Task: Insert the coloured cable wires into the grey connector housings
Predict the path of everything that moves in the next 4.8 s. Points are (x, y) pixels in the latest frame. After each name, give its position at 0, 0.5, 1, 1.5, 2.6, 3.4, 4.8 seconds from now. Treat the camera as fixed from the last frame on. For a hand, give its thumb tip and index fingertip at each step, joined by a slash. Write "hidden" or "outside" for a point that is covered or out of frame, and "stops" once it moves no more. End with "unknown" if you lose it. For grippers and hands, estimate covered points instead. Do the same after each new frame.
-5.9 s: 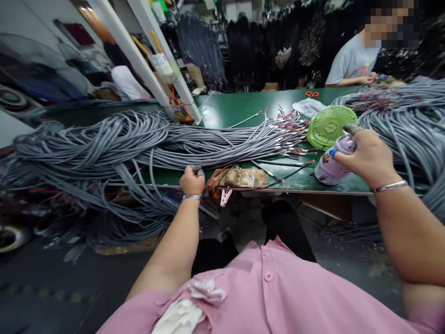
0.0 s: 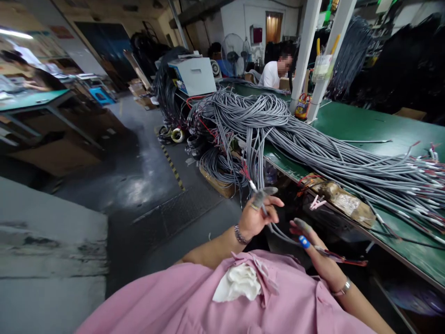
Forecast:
small bunch of grey cables with coloured wire ends: (271, 225) (273, 217) (269, 215) (265, 200) (270, 216) (270, 210) (272, 206)
left hand: (263, 194)/(276, 193) (264, 206)/(273, 201) (301, 234)/(302, 230) (278, 209)/(278, 214) (306, 221)/(301, 228) (301, 213)/(299, 219) (303, 210)/(299, 216)
right hand: (303, 238)/(295, 223) (307, 230)/(298, 232) (305, 228)/(302, 227) (300, 230)/(293, 227) (298, 237)/(296, 238) (310, 221)/(310, 225) (308, 215)/(309, 221)

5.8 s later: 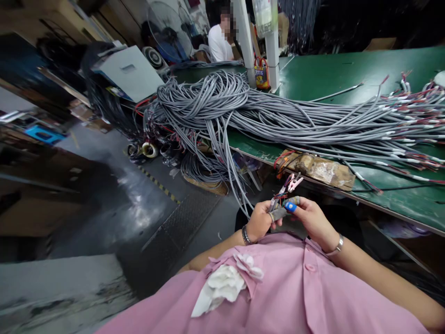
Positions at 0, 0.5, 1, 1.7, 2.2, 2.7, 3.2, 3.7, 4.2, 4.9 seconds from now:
small bunch of grey cables with coloured wire ends: (248, 211) (246, 208) (245, 208) (247, 202) (250, 197) (251, 197) (250, 200) (252, 201) (252, 204) (251, 206)
left hand: (286, 210)/(281, 218) (280, 206)/(275, 214) (278, 204)/(274, 212) (283, 204)/(277, 212) (288, 199)/(283, 201) (289, 201)/(284, 204) (288, 201)/(283, 206) (288, 200)/(285, 204) (288, 203)/(284, 208) (287, 205)/(283, 211)
right hand: (287, 204)/(287, 206) (294, 199)/(291, 202) (287, 204)/(288, 206) (305, 188)/(296, 196) (304, 173)/(290, 183) (308, 174)/(290, 183) (302, 178)/(293, 182) (301, 175)/(290, 181) (308, 174)/(292, 182) (287, 200)/(287, 201)

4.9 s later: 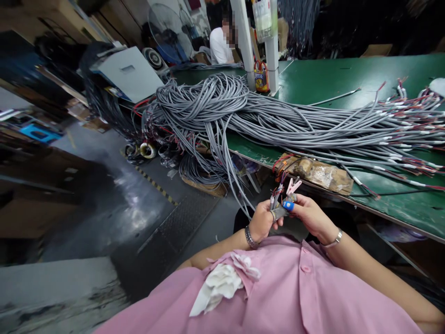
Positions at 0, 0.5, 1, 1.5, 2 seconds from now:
left hand: (285, 210)/(281, 215) (286, 210)/(282, 218) (283, 201)/(278, 208) (285, 203)/(281, 209) (282, 202)/(278, 209)
right hand: (285, 204)/(286, 206) (288, 202)/(290, 205) (301, 179)/(289, 189) (305, 178)/(291, 187) (301, 180)/(292, 185)

